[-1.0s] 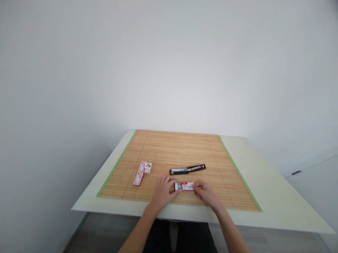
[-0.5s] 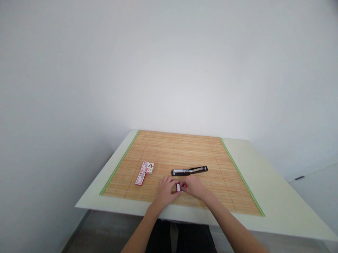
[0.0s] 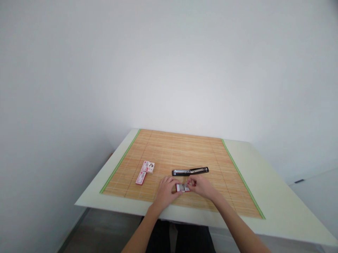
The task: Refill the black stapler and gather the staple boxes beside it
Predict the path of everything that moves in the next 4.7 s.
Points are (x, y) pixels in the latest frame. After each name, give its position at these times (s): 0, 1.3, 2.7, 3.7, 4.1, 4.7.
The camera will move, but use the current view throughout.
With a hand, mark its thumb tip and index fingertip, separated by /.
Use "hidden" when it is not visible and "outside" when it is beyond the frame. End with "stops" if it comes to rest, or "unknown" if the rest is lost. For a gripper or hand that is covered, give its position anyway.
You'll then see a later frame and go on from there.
black stapler: (190, 171) (190, 172) (192, 179) (180, 177) (188, 177) (199, 184)
left hand: (183, 194)/(182, 185) (178, 177)/(176, 171) (180, 182)/(179, 176) (181, 183)/(179, 176) (179, 181)/(178, 173) (185, 188)/(182, 176)
right hand: (190, 186)/(189, 186) (186, 189)/(184, 186) (183, 182)/(182, 179) (181, 179)/(180, 175) (189, 180)/(189, 178) (199, 185)/(200, 185)

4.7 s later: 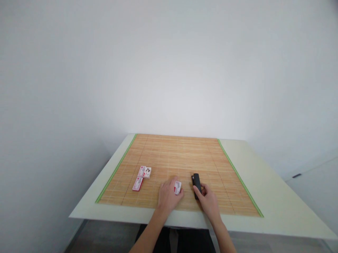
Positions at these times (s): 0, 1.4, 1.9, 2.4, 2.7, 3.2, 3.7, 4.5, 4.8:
black stapler: (196, 186) (187, 185) stops
red and white staple box: (142, 171) (142, 171) (142, 171) (161, 179) (176, 185) (180, 188) (182, 188) (182, 188) hidden
red and white staple box: (137, 183) (139, 182) (139, 183) (139, 185) (139, 185) (139, 185) (139, 185) (178, 185) (181, 187)
left hand: (182, 190)/(179, 179) (143, 181)/(138, 171) (143, 180)/(139, 171) unknown
right hand: (196, 187)/(198, 186) (195, 187)/(191, 184) (194, 187)/(190, 184) (193, 188)/(190, 185) (192, 189)/(189, 184) (188, 195)/(188, 186) (188, 196)/(188, 184) stops

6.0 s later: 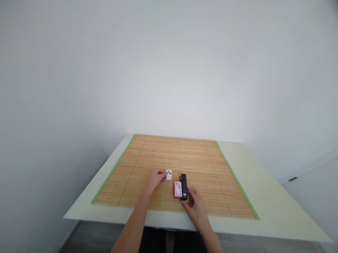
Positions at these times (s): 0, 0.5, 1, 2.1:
black stapler: (184, 186) (184, 186) (184, 186) (219, 184)
red and white staple box: (178, 190) (178, 190) (178, 190) (215, 187)
small white staple box with black picture: (168, 174) (178, 178) (178, 178) (209, 175)
left hand: (169, 172)/(167, 176) (178, 176)/(176, 180) (171, 178)/(174, 182) (216, 186)/(217, 182)
right hand: (185, 201)/(186, 188) (182, 200)/(183, 188) (182, 200)/(185, 187) (218, 196)/(218, 192)

